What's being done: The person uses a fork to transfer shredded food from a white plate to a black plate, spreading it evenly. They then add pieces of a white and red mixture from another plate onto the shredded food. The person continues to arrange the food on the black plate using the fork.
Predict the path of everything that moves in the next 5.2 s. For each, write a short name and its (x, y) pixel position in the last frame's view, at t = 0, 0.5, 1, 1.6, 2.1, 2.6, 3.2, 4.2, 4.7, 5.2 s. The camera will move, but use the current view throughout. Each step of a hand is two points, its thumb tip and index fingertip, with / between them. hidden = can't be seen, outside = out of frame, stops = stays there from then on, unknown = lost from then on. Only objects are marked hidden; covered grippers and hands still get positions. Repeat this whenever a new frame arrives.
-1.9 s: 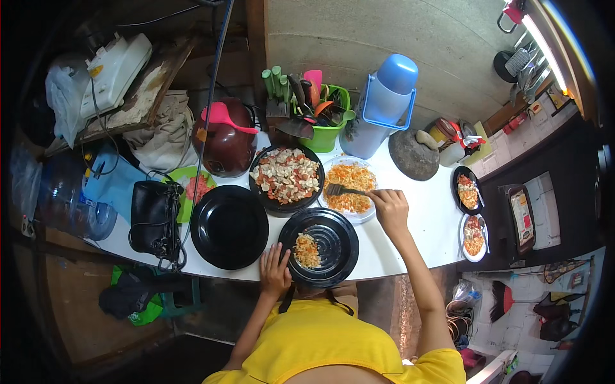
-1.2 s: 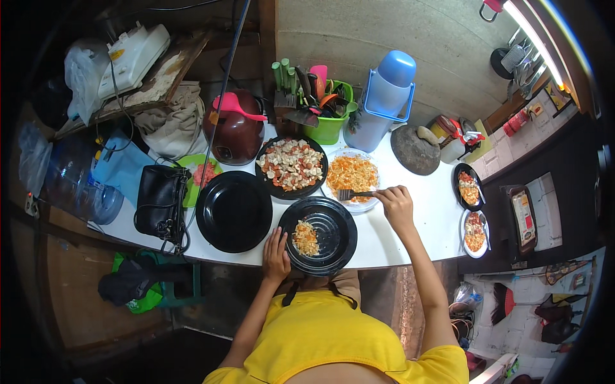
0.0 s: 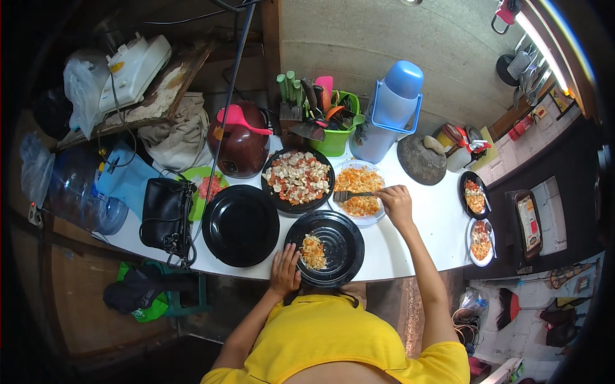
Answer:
metal fork-tipped serving tongs: (358, 194) (359, 188) (361, 175) (364, 169) (377, 182) (392, 193) (370, 203) (371, 205) (397, 209) (393, 215)
right hand: (383, 198)/(378, 194) (381, 196)/(377, 190) (384, 178)/(378, 173) (385, 175)/(379, 170) (396, 190)/(389, 183) (404, 209)/(404, 206) (380, 223)/(383, 219) (383, 225)/(384, 220) (411, 219)/(411, 220) (406, 215)/(407, 215)

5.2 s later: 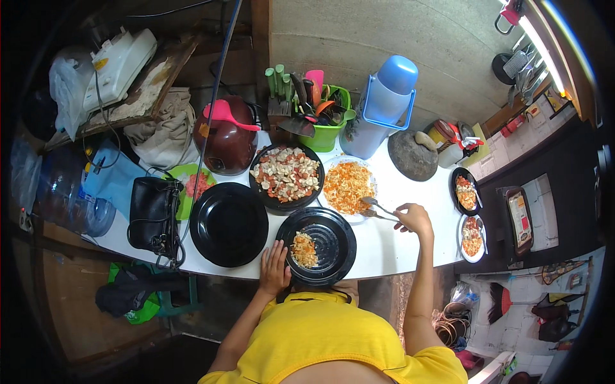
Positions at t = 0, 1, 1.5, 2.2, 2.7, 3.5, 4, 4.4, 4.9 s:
metal fork-tipped serving tongs: (383, 211) (357, 201) (355, 204) (354, 199) (352, 199) (352, 208) (365, 204) (345, 239) (327, 260)
right hand: (397, 212)/(398, 212) (362, 212)/(358, 218) (360, 215)/(358, 218) (359, 215)/(365, 214) (359, 219)/(361, 218) (355, 218)/(349, 220) (368, 215)/(362, 216) (351, 253)/(345, 255) (332, 275)/(334, 270)

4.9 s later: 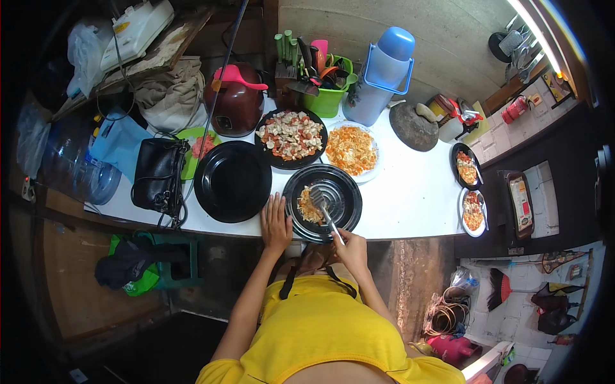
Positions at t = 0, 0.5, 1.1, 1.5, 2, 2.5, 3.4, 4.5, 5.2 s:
metal fork-tipped serving tongs: (329, 220) (326, 212) (324, 215) (330, 208) (332, 205) (327, 224) (335, 234) (367, 187) (369, 177)
right hand: (334, 234)/(336, 231) (341, 232)/(343, 231) (337, 235)/(340, 231) (340, 225)/(338, 225) (342, 219)/(337, 222) (337, 239)/(333, 241) (347, 247)/(344, 251) (374, 203)/(378, 200) (379, 182)/(379, 193)

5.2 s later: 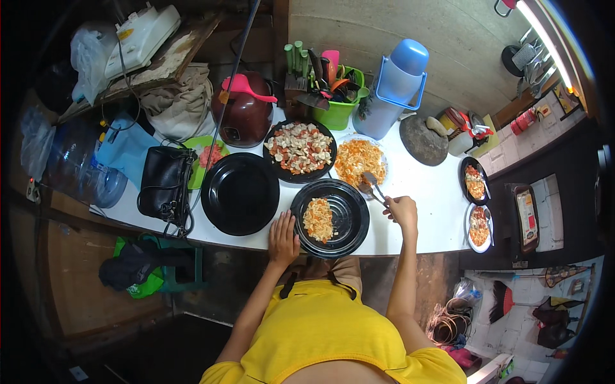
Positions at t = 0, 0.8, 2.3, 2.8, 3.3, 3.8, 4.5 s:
metal fork-tipped serving tongs: (377, 192) (365, 185) (376, 186) (345, 217) (339, 213) (342, 210) (336, 212)
right hand: (387, 197)/(386, 208) (369, 196)/(368, 204) (380, 201)/(378, 205) (356, 234)/(356, 236) (350, 227)/(356, 227) (352, 222)/(356, 221) (352, 220)/(353, 217)

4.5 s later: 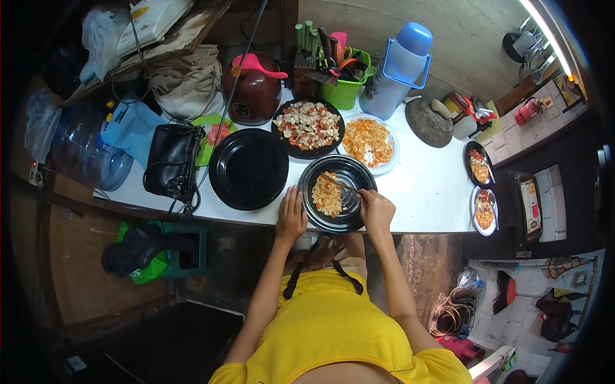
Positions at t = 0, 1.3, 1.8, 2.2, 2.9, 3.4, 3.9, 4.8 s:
metal fork-tipped serving tongs: (344, 187) (343, 204) (343, 213) (344, 218) (364, 214) (371, 204) (369, 206) (372, 196)
right hand: (360, 195)/(362, 192) (359, 220)/(361, 219) (359, 229)/(361, 227) (362, 235)/(364, 232) (379, 230)/(379, 225) (390, 204)/(387, 202) (386, 205)/(384, 204) (388, 193)/(386, 194)

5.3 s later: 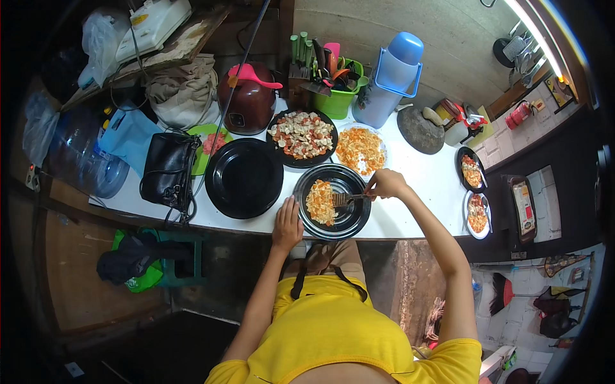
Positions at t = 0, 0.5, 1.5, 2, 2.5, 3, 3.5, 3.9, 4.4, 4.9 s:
metal fork-tipped serving tongs: (354, 197) (351, 187) (383, 161) (392, 168) (384, 168) (381, 172) (389, 171) (376, 179) (349, 201) (347, 210)
right hand: (369, 193)/(369, 194) (367, 183)/(367, 186) (397, 161)/(396, 162) (403, 167)/(406, 173) (392, 172)/(393, 178) (391, 177)/(389, 180) (397, 178)/(396, 180) (387, 187)/(386, 188) (368, 207)/(367, 208) (367, 214)/(368, 212)

